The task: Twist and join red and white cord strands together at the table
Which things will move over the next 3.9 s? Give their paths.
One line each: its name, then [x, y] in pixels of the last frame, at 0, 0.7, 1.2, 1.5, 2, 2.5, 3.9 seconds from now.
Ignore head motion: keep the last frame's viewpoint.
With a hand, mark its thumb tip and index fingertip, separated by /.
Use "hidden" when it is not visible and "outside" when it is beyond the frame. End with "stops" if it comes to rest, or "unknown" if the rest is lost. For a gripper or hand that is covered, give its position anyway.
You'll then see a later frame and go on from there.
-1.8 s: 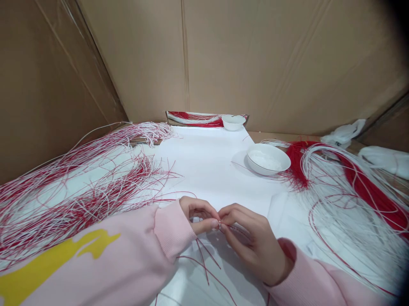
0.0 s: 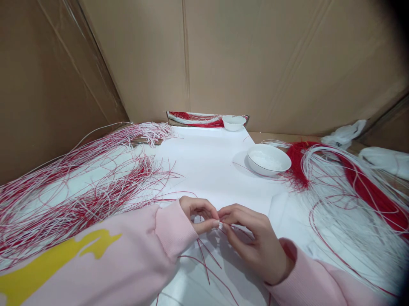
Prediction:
red and white cord strands: [201, 244] [201, 244] [201, 243] [201, 243] [202, 243] [202, 244] [197, 203]
left hand: [223, 224]/[218, 222] [221, 224]/[218, 223] [220, 223]/[218, 223] [221, 224]/[218, 223] [220, 221]/[219, 221] [218, 222]/[216, 225] [188, 177]/[189, 178]
right hand: [226, 227]/[222, 233] [225, 228]/[221, 234] [226, 229]/[221, 235] [227, 230]/[222, 236] [224, 225]/[220, 231] [222, 226]/[218, 227] [298, 199]/[282, 194]

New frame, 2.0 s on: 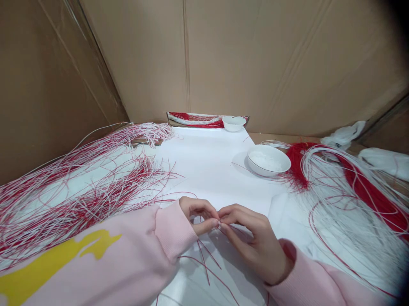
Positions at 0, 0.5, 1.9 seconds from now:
red and white cord strands: [201, 244] [202, 245] [197, 204]
left hand: [220, 222]/[219, 221] [218, 223]/[216, 225] [188, 177]/[189, 179]
right hand: [224, 226]/[220, 231] [222, 227]/[218, 227] [297, 200]/[281, 195]

